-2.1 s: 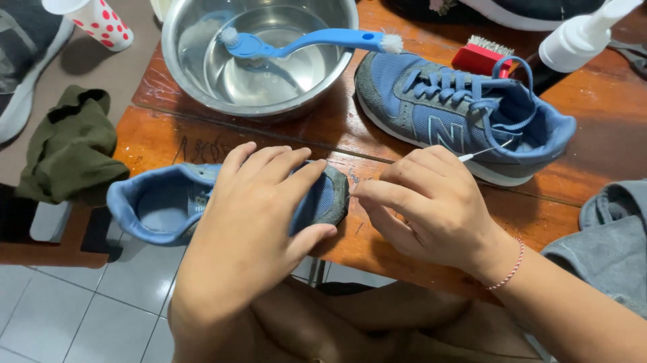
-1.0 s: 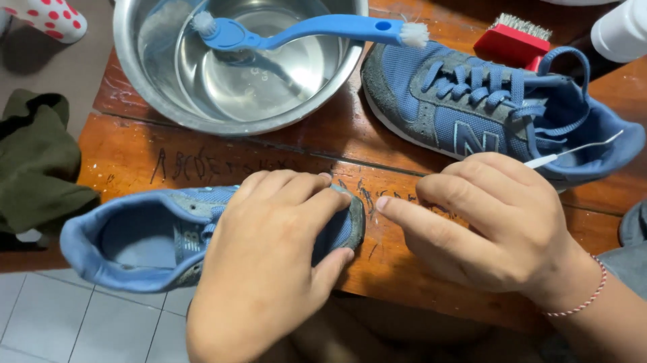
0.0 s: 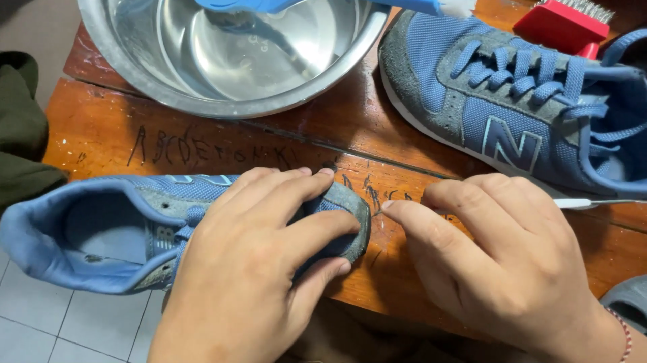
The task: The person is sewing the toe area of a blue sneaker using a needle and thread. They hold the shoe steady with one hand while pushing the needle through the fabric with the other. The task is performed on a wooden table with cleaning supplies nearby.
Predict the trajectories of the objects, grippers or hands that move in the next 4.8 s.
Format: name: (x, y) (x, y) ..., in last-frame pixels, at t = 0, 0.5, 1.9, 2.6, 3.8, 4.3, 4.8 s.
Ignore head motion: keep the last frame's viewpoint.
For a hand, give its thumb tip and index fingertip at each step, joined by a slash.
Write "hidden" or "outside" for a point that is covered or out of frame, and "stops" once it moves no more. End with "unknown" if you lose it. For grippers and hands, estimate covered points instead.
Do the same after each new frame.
white-handled metal hook needle: (563, 204) (552, 195) (531, 193) (530, 190) (525, 185) stops
left hand: (345, 260)/(351, 229) (348, 256)/(344, 200) (346, 257)/(346, 202) stops
right hand: (416, 217)/(395, 202) (401, 225)/(388, 215) (387, 232)/(383, 225) (392, 237)/(383, 233) (391, 234)/(385, 226) stops

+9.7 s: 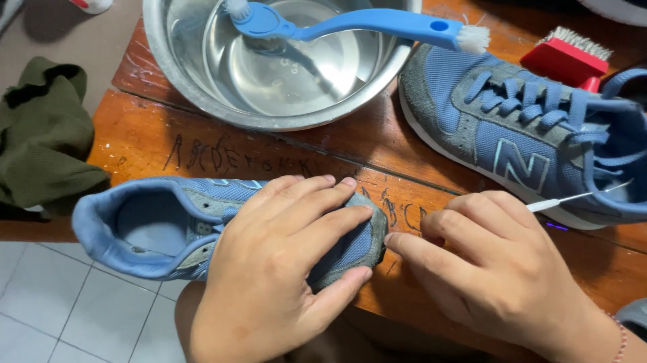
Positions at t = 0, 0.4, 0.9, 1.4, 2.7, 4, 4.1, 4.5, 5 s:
white-handled metal hook needle: (535, 207) (527, 208) (588, 217) (573, 262) (553, 265) (588, 285) (596, 285) (515, 270) (578, 279)
blue sneaker with gray suede toe: (220, 229) (221, 229) (218, 227) (219, 235) (220, 234) (221, 244) (222, 244) (215, 236) (215, 231)
left hand: (369, 266)/(367, 212) (367, 270)/(365, 211) (367, 270)/(368, 201) (366, 273)/(367, 208) (371, 272)/(373, 212) (367, 273)/(377, 216) (368, 276)/(376, 217) (357, 274)/(363, 214) (360, 273)/(368, 212)
right hand: (408, 246)/(397, 238) (404, 253)/(398, 250) (433, 214)/(433, 189) (406, 261)/(399, 221) (409, 266)/(387, 252) (438, 244)/(418, 218) (445, 240)/(431, 222) (403, 312)/(378, 311) (433, 229)/(429, 166)

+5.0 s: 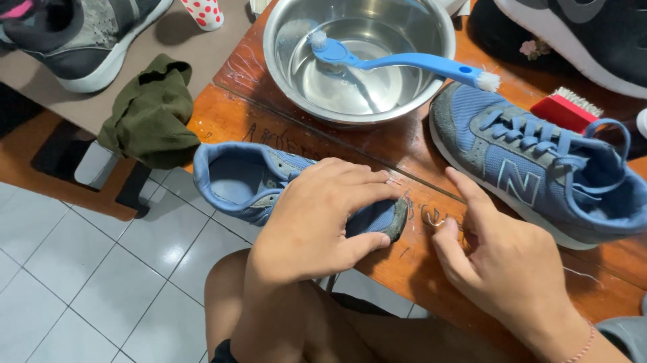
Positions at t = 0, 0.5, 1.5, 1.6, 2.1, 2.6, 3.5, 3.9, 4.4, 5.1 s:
white-handled metal hook needle: (565, 269) (567, 264) (541, 220) (542, 221) (535, 220) (539, 225) (533, 221) (533, 219) (531, 220) (526, 213)
right hand: (450, 222)/(454, 171) (452, 224)/(451, 183) (425, 225)/(423, 222) (426, 226)/(422, 225) (425, 225)/(422, 226) (428, 230)/(425, 228) (426, 229)/(421, 228) (426, 227)/(423, 224) (424, 228)/(417, 223) (423, 223)/(418, 221)

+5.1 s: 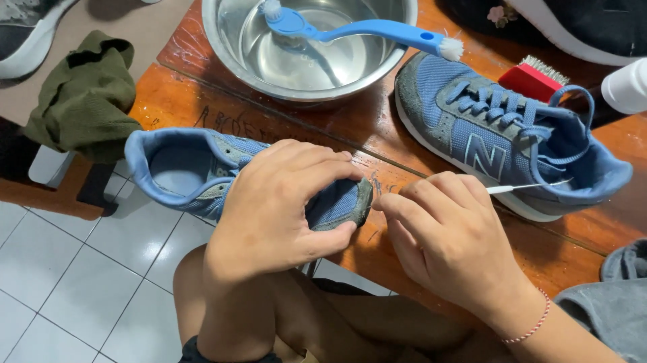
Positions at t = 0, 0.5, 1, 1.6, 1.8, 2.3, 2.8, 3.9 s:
left hand: (352, 223)/(359, 176) (349, 222)/(357, 178) (350, 226)/(361, 178) (352, 226)/(362, 177) (354, 224)/(361, 175) (352, 224)/(367, 182) (358, 227)/(367, 186) (355, 233)/(365, 192)
right hand: (389, 206)/(384, 204) (389, 205)/(384, 206) (396, 211)/(381, 210) (397, 211)/(386, 208) (392, 209)/(381, 206) (392, 212)/(379, 208) (401, 212)/(392, 212) (398, 222)/(383, 217)

